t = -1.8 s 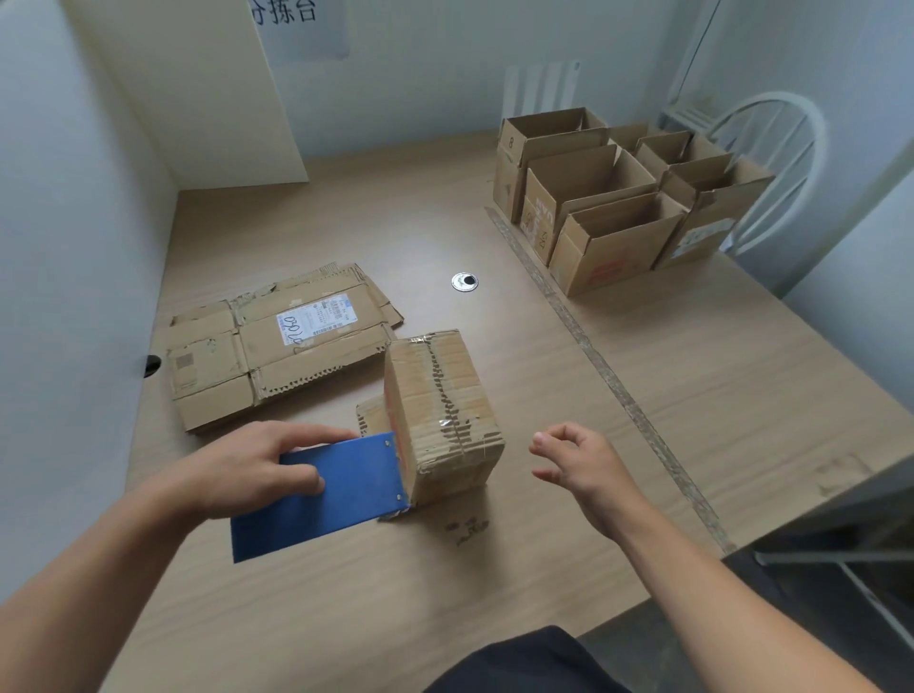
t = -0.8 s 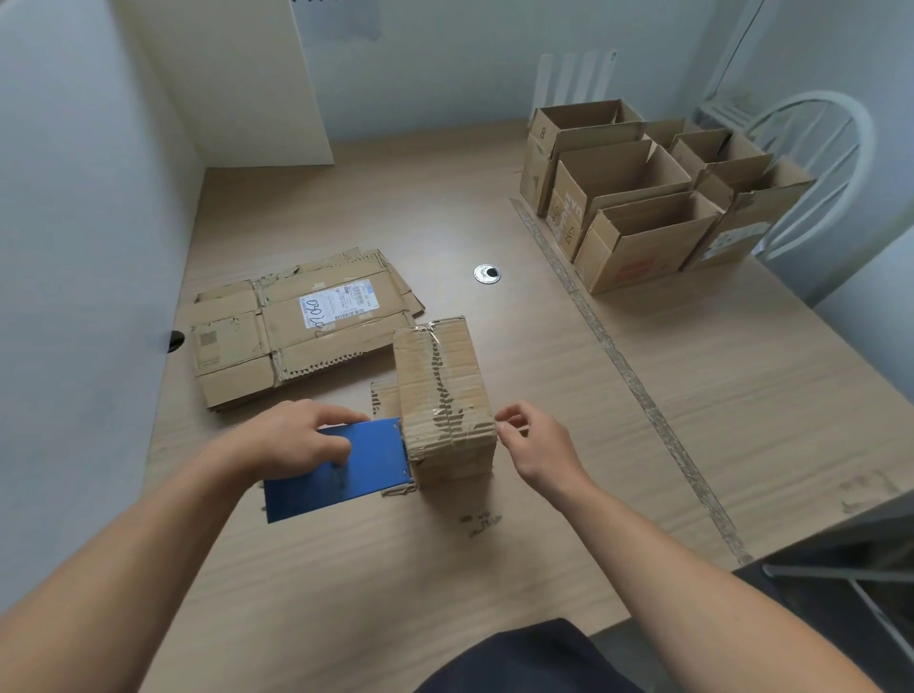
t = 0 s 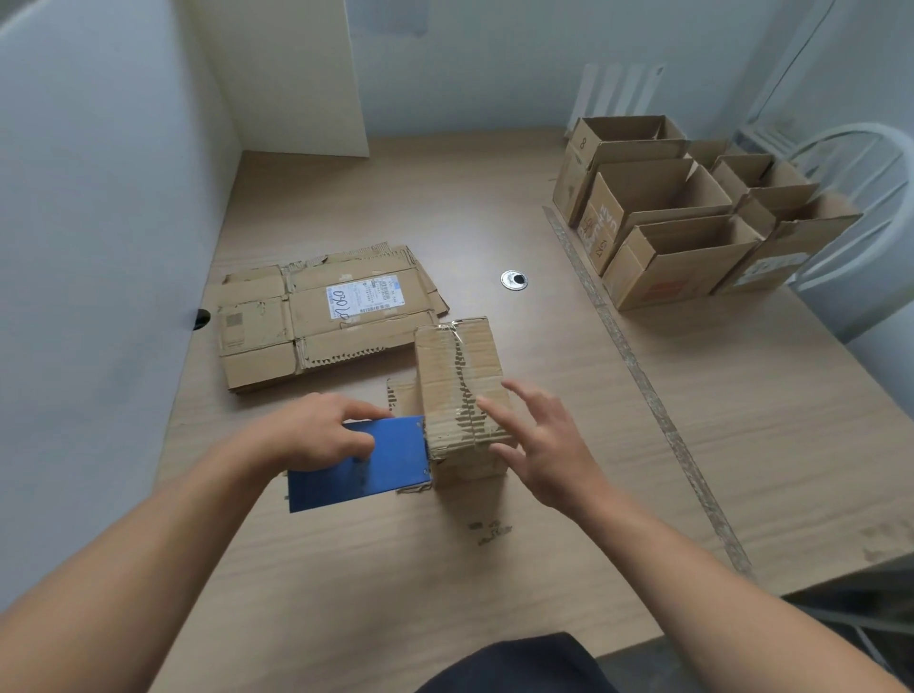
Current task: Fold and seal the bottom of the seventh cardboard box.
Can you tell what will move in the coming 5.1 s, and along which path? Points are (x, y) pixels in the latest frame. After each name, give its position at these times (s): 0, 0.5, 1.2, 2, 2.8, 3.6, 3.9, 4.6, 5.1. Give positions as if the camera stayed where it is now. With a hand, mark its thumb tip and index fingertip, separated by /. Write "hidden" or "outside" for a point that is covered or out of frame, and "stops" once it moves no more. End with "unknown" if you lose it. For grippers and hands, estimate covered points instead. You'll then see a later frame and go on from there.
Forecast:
blue tape dispenser: (360, 464) (355, 469) (337, 458) (408, 417) (344, 442) (331, 430) (326, 432) (339, 445) (365, 448)
small cardboard box with red print: (463, 397) (462, 387) (455, 385) (459, 378) (447, 413) (477, 421) (485, 418) (457, 385) (462, 378)
left hand: (368, 445)/(400, 414) (351, 455)/(390, 423) (340, 436)/(373, 403) (398, 424)/(397, 415) (333, 434)/(344, 385) (310, 420)/(321, 367) (306, 425)/(317, 371) (322, 476)/(341, 404) (341, 477)/(365, 413)
right hand: (495, 444)/(484, 397) (456, 450)/(438, 420) (450, 437)/(438, 413) (427, 435)/(436, 394) (469, 466)/(436, 394) (449, 441)/(455, 378) (409, 424)/(443, 380) (481, 443)/(455, 412) (403, 399)/(397, 370)

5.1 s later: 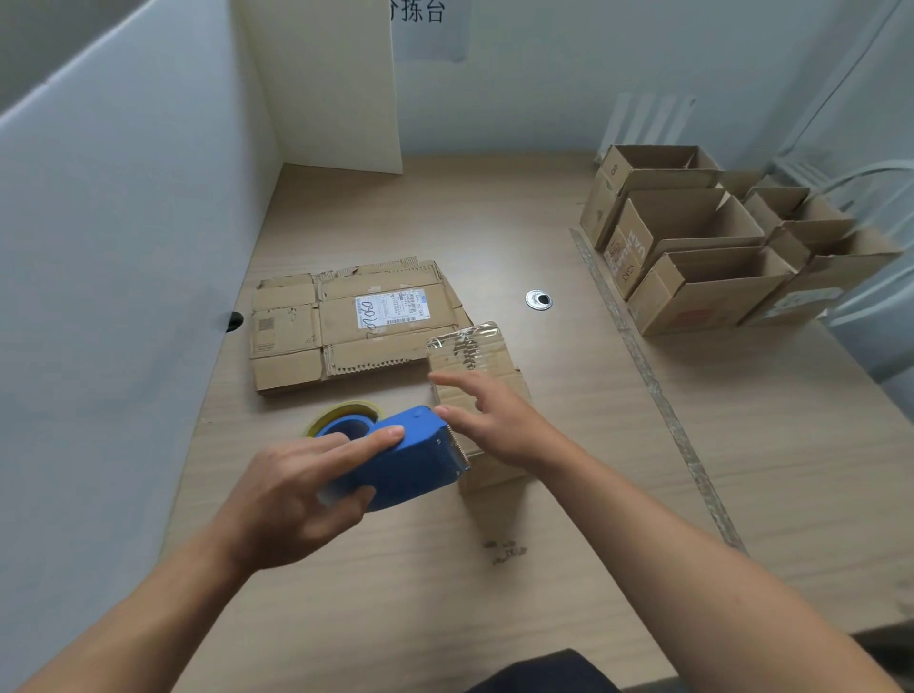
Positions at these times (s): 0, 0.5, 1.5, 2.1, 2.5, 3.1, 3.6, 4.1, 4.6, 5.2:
blue tape dispenser: (393, 457) (404, 455) (420, 485) (454, 468) (445, 462) (463, 442) (438, 437) (390, 443) (440, 430) (395, 474)
left hand: (368, 484)/(395, 423) (374, 475)/(397, 404) (399, 471)/(435, 442) (424, 461)/(463, 434) (420, 457)/(456, 430) (424, 459)/(461, 424) (403, 475)/(432, 420) (381, 448)/(401, 412) (424, 426)/(429, 412) (386, 479)/(389, 431)
right hand: (430, 411)/(424, 383) (442, 404)/(450, 414) (560, 434)/(559, 438) (545, 422)/(546, 418) (534, 440)/(521, 411) (533, 426)/(518, 408) (512, 429)/(496, 406) (510, 432)/(496, 408) (506, 432)/(492, 410) (499, 448)/(495, 409)

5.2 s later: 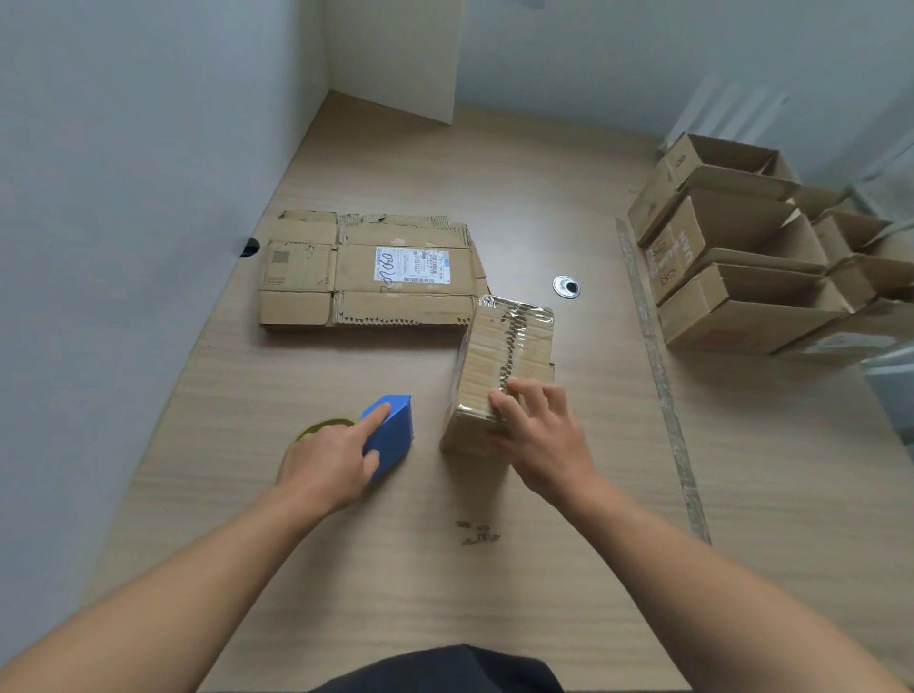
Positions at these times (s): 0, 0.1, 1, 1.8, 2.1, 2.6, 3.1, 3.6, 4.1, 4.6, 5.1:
blue tape dispenser: (378, 440) (376, 440) (336, 450) stops
small cardboard box with red print: (503, 372) (501, 372) (514, 410) (506, 418) (505, 421) (501, 429) (499, 433) (501, 440) (497, 440) (495, 445) (506, 445)
left hand: (371, 440)/(383, 392) (371, 442)/(382, 394) (467, 447)/(457, 408) (466, 407)/(448, 372) (464, 388)/(449, 354) (457, 375)/(460, 350) (457, 369)/(466, 359) (466, 366)/(456, 362) (469, 397)/(433, 360) (437, 393)/(432, 363) (443, 428)/(445, 384)
right hand: (492, 432)/(497, 392) (495, 429)/(499, 391) (563, 351)/(580, 331) (560, 398)/(571, 388) (548, 399)/(565, 360) (551, 397)/(551, 381) (552, 395)/(555, 378) (546, 399)/(587, 382) (556, 417)/(579, 394) (557, 466)/(577, 419) (597, 432)/(585, 421)

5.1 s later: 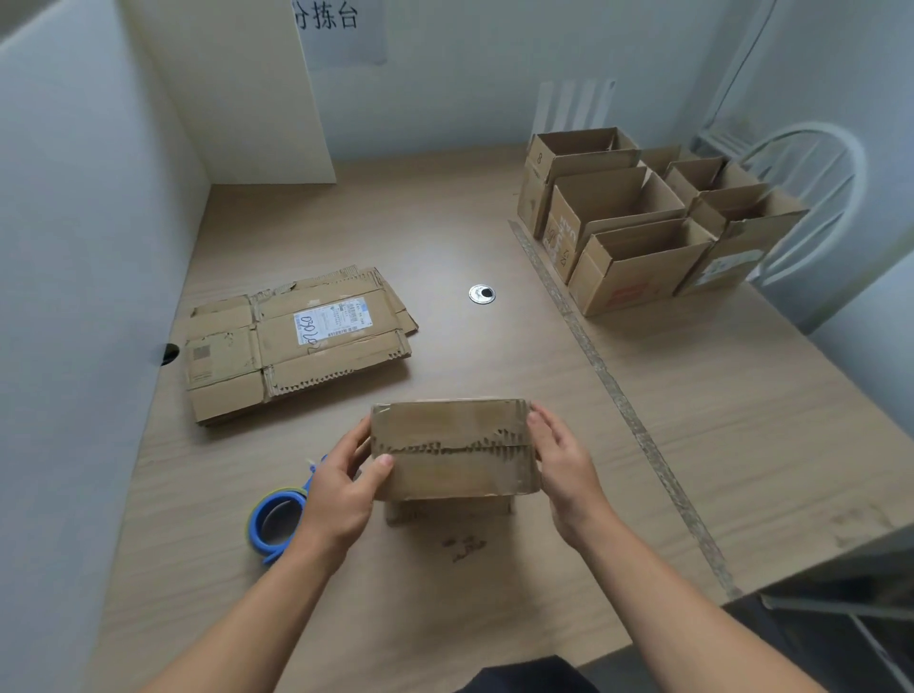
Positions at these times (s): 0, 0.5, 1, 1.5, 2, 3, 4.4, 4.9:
small cardboard box with red print: (453, 453) (449, 410) (454, 393) (472, 419) (455, 447) (454, 455) (455, 449) (455, 430)
left hand: (391, 459)/(382, 417) (376, 409)/(369, 373) (385, 417)/(375, 366) (395, 442)/(397, 428) (433, 469)/(384, 444) (378, 436)/(386, 392) (362, 457)/(367, 441) (406, 468)/(400, 449)
right hand: (527, 413)/(517, 407) (523, 418)/(505, 396) (520, 395)/(511, 373) (552, 411)/(540, 416) (481, 447)/(521, 416) (529, 416)/(525, 402) (560, 450)/(548, 430) (505, 471)/(532, 420)

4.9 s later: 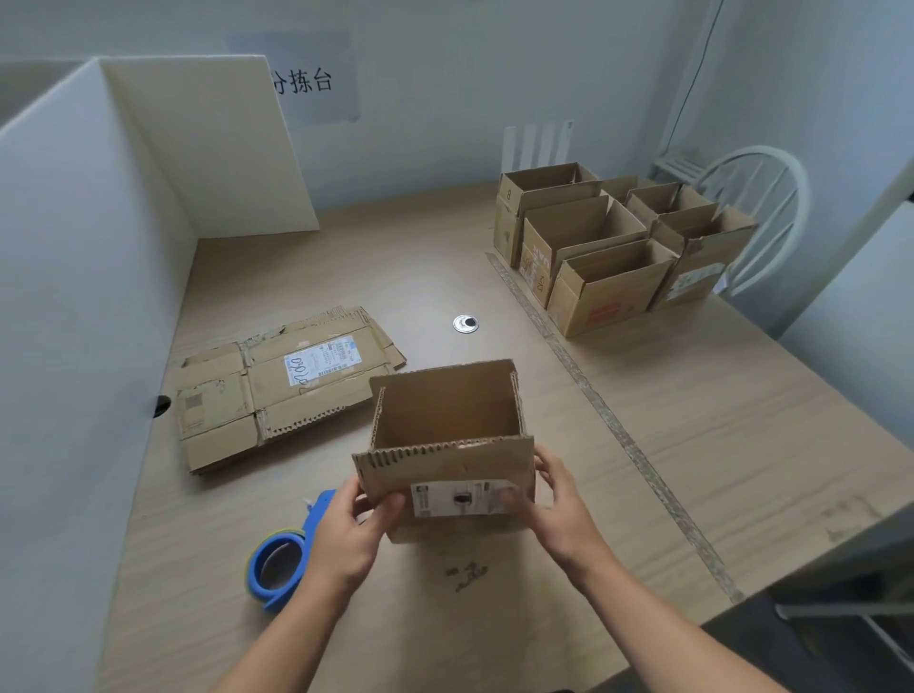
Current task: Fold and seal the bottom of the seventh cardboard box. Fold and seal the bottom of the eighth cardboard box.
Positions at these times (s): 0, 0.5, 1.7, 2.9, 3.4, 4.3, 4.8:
small cardboard box with red print: (447, 454) (537, 408) (761, 303) (726, 299) stops
left hand: (402, 495)/(395, 479) (496, 425)/(485, 408) (717, 310)/(691, 294) (754, 288)/(690, 298) (717, 294)/(689, 282) (419, 439)/(394, 417) (276, 407)/(261, 405)
right hand: (497, 489)/(520, 438) (576, 433)/(618, 382) (800, 317)/(818, 299) (767, 310)/(780, 295) (801, 311)/(797, 315) (485, 400)/(475, 378) (381, 370)/(388, 365)

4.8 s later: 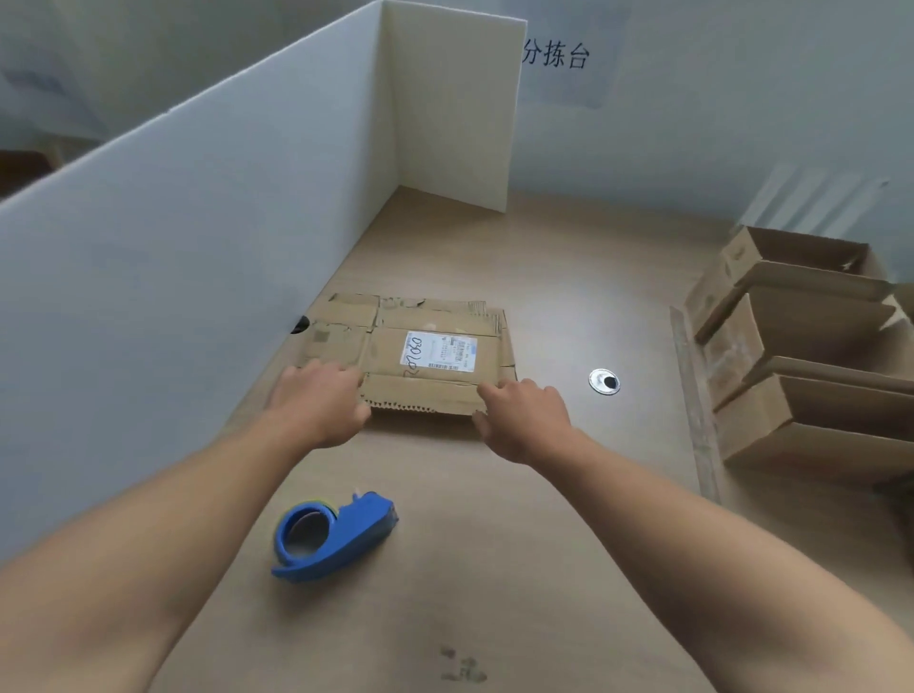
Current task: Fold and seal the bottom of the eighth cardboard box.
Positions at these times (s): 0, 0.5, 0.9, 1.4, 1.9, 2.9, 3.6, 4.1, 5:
cardboard box with handwritten numbers on white label: (403, 360) (427, 385) (439, 409) (527, 430) (553, 522) (532, 542) (555, 558) (513, 562) (515, 556)
left hand: (364, 394)/(356, 382) (345, 356)/(322, 334) (349, 363)/(310, 343) (415, 404)/(397, 364) (474, 532)/(497, 485) (497, 535)/(485, 443) (509, 575)/(505, 548) (475, 600)/(456, 544) (477, 579)/(465, 531)
right hand: (478, 407)/(490, 402) (473, 363)/(495, 348) (493, 372)/(496, 373) (641, 449)/(618, 439) (703, 617)/(708, 573) (669, 590)/(715, 541) (693, 583)/(701, 542) (625, 607)/(633, 584) (519, 644)/(539, 544)

